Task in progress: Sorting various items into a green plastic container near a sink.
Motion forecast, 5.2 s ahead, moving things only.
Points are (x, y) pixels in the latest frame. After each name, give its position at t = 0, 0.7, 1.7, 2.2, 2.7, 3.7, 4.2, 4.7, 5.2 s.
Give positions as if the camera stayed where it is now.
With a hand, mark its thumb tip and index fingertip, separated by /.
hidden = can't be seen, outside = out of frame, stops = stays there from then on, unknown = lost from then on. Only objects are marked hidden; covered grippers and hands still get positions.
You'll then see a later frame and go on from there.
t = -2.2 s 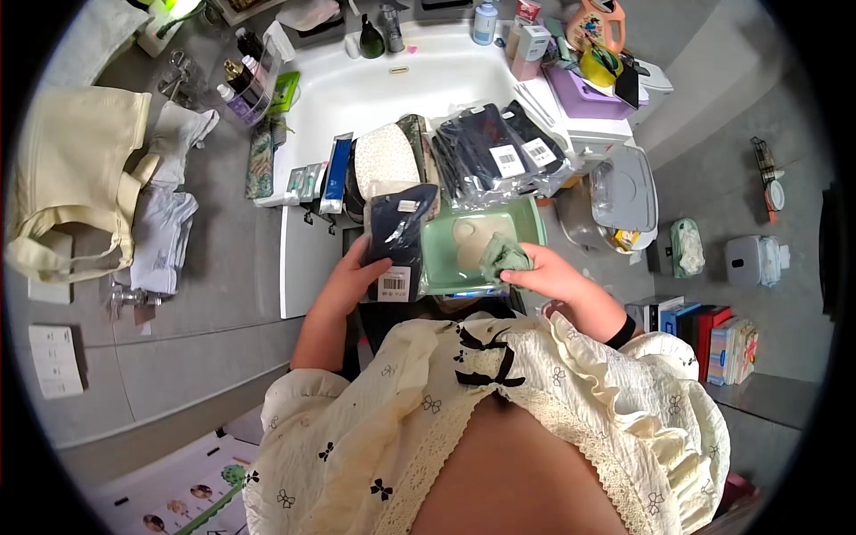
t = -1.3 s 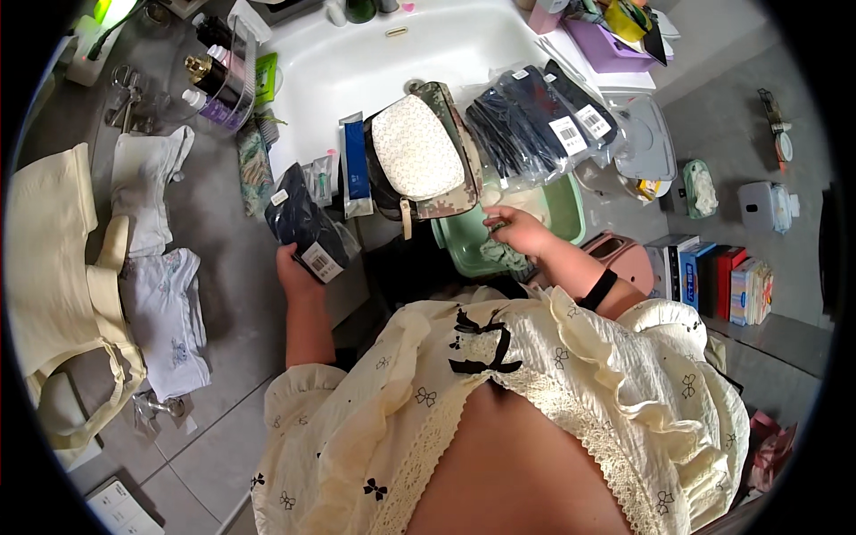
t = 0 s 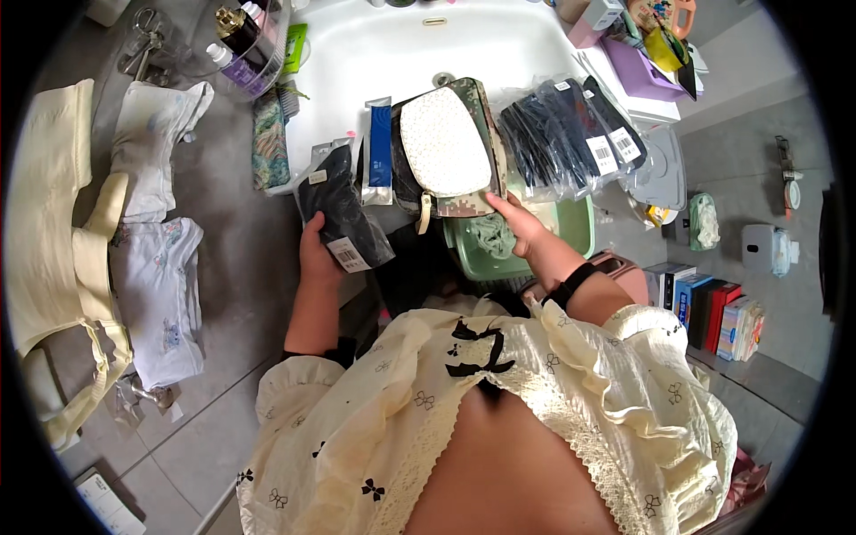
small packet of dark socks: (342, 209) (380, 195) (368, 206) (355, 208) (315, 223) (385, 207) (392, 206) (387, 213) (384, 216)
green cloth: (492, 234) (491, 237) (490, 243) (490, 245) (492, 245) (502, 258) (502, 256) (492, 257) (488, 259)
white floral pouch: (445, 142) (445, 142) (445, 142) (445, 142) (445, 142) (447, 165) (446, 166) (438, 166) (429, 168)
flat blue packet: (379, 146) (379, 146) (381, 112) (412, 95) stops
white tube in clear wrapper: (379, 194) hidden (361, 135) (347, 131) (294, 143) (387, 127) (385, 136) (372, 139) (360, 138)
left hand: (317, 214)/(337, 202) (367, 190)/(377, 195) (359, 208)/(364, 205) (343, 213)/(350, 209) (304, 232)/(307, 222) (373, 214)/(382, 206) (379, 210)/(391, 206) (376, 217)/(383, 211) (373, 222)/(378, 214)
right hand: (488, 194)/(498, 195) (486, 204)/(505, 196) (486, 208)/(501, 200) (484, 209)/(498, 203) (492, 206)/(491, 200) (491, 219)/(495, 206) (482, 219)/(497, 195) (483, 220)/(482, 189) (480, 222)/(476, 194)

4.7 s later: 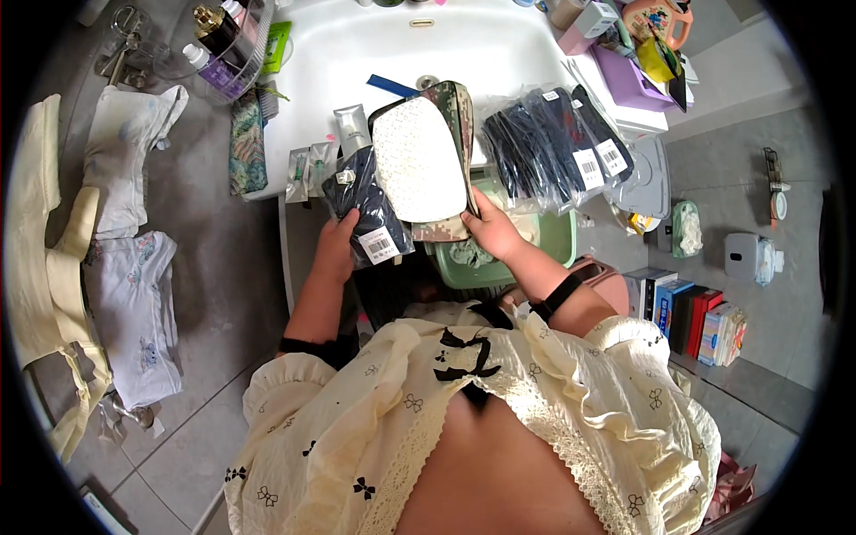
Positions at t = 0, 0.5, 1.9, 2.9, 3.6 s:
small packet of dark socks: (365, 207) (362, 211) (450, 339) (502, 286) (506, 252)
green cloth: (472, 253) (469, 256) hidden (559, 318) (556, 284)
white floral pouch: (419, 159) (412, 162) (480, 282) (536, 261) (543, 225)
camouflage pouches with black trim: (459, 163) (449, 162) (494, 249) (546, 261) (552, 247)
white tube in clear wrapper: (352, 130) (344, 130) (433, 252) (510, 224) hidden
left hand: (354, 212)/(361, 206) (351, 217)/(357, 209) (444, 349)/(445, 336) (497, 292)/(501, 290) (502, 251)/(499, 253)
right hand: (464, 215)/(463, 184) (461, 218)/(458, 189) (526, 307)/(508, 287) (552, 296)/(545, 274) (561, 262)/(567, 240)

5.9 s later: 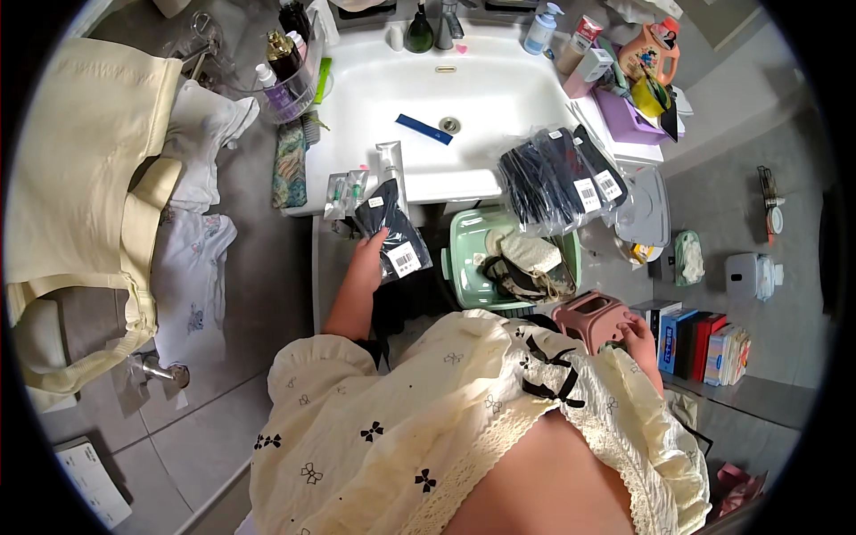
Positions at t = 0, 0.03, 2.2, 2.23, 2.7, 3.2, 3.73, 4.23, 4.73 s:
small packet of dark socks: (392, 230) (392, 231) (458, 186) (457, 187) (461, 188) stops
green cloth: hidden hidden hidden hidden hidden (635, 350) (542, 306) (467, 310) (436, 329)
white tube in clear wrapper: (391, 166) (391, 166) (397, 190) stops
left hand: (383, 231)/(390, 231) (383, 231)/(390, 232) (452, 197)/(427, 174) (452, 197)/(428, 175) (444, 205)/(440, 188) (441, 214)/(434, 197) (475, 308)/(478, 289) (462, 318)/(462, 311) (434, 341)/(434, 332)
right hand: (622, 329)/(624, 317) (622, 329)/(623, 317) (634, 369)/(637, 360) (635, 370)/(637, 361) (641, 362)/(643, 353) (645, 319)/(644, 311) (542, 274)/(536, 275) (478, 295)/(473, 290) (545, 258)/(559, 242)

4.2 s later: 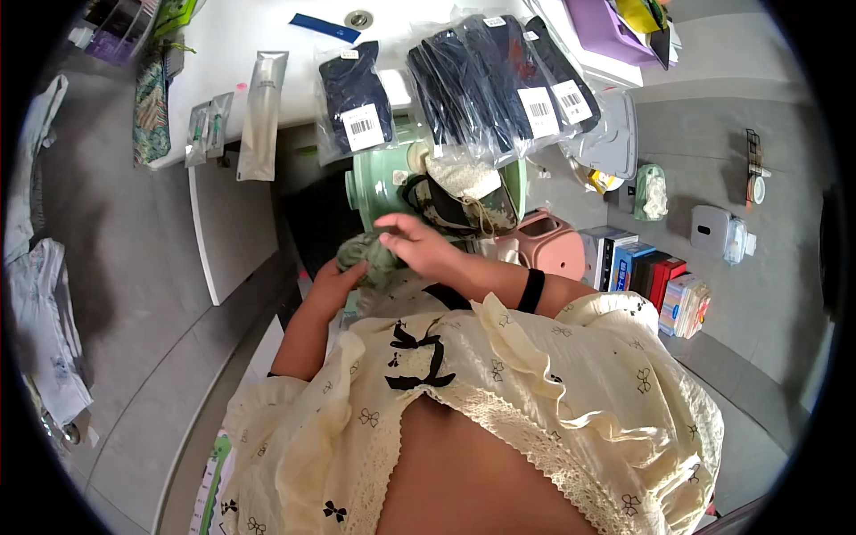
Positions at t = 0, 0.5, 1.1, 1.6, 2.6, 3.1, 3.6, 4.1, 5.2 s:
green cloth: (370, 257) (345, 271) (351, 314) (332, 317) (198, 335) (262, 281) (412, 176) (588, 84) (395, 365)
camouflage pouches with black trim: (461, 209) (460, 206) (481, 213) stops
left hand: (365, 267)/(367, 255) (343, 286)/(343, 274) (360, 307)/(354, 307) (368, 464)/(357, 452) (224, 349)/(222, 294) unknown
right hand: (382, 239)/(378, 230) (480, 182)/(499, 163) (512, 245)/(511, 225) (559, 337)/(554, 326) (605, 366)/(601, 358) (582, 322)/(574, 312) (428, 487)/(390, 471) (357, 414)/(362, 407) (401, 291)/(376, 258)

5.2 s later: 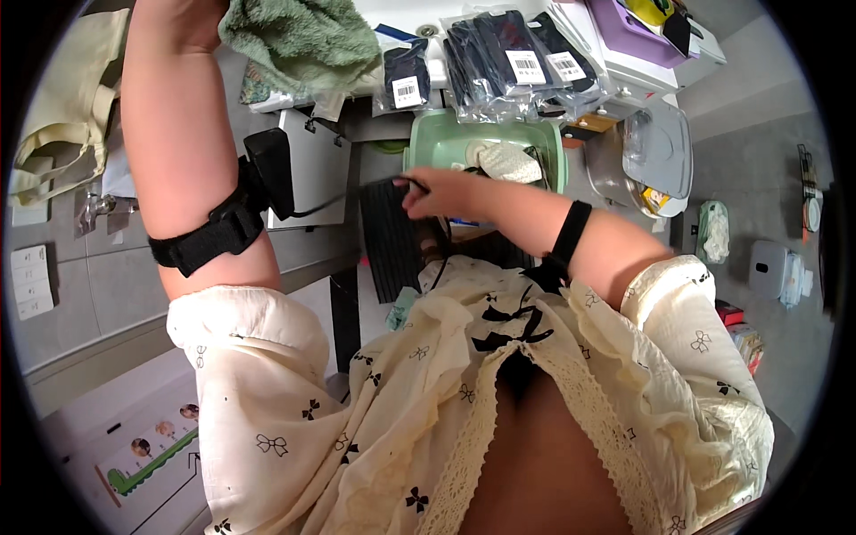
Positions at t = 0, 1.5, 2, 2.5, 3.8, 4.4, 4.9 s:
green cloth: (302, 43) (353, 126) (368, 89) (676, 107) (599, 44) stops
camouflage pouches with black trim: (532, 177) (532, 177) (532, 177) (532, 177) (532, 177) (532, 177) (510, 202)
left hand: outside (330, 132)/(347, 102) (355, 103)/(376, 89) (387, 67)/(406, 83) (409, 118)/(413, 110) (447, 178)/(440, 181) (479, 201)/(450, 197)
right hand: (408, 213)/(398, 189) (377, 133)/(366, 96) (361, 101)/(389, 64) (693, 117)/(689, 95) (597, 65)/(595, 47) (617, 82)/(626, 59) (558, 199)/(561, 188)

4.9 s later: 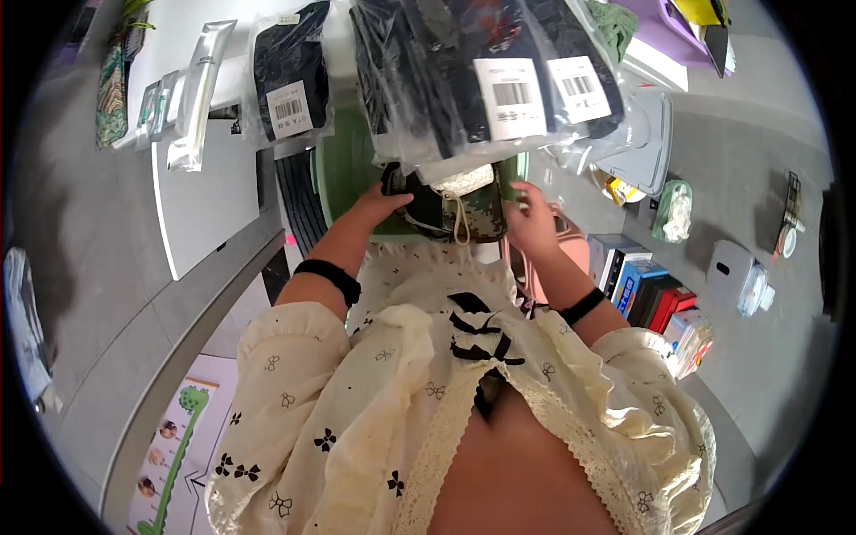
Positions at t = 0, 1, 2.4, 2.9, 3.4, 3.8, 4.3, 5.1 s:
white floral pouch: (461, 178) (450, 173) (437, 163) (484, 216) (494, 224) (510, 262) (515, 263) (524, 257)
camouflage pouches with black trim: (448, 210) (446, 213) (433, 205) (422, 186) (429, 180) (452, 177) (448, 174) (457, 179)
left hand: (410, 197)/(377, 184) (412, 202)/(399, 176) (400, 198)/(381, 172) (407, 194)/(401, 188) (405, 186)/(399, 170) (414, 180)/(398, 170) (394, 169)/(393, 172) (409, 195)/(415, 194)
right hand: (508, 204)/(514, 190) (469, 160)/(493, 152) (437, 159)/(460, 164) (506, 241)/(496, 223) (519, 256)/(506, 221) (540, 292)/(523, 256) (540, 292)/(527, 257) (550, 286)/(527, 248)

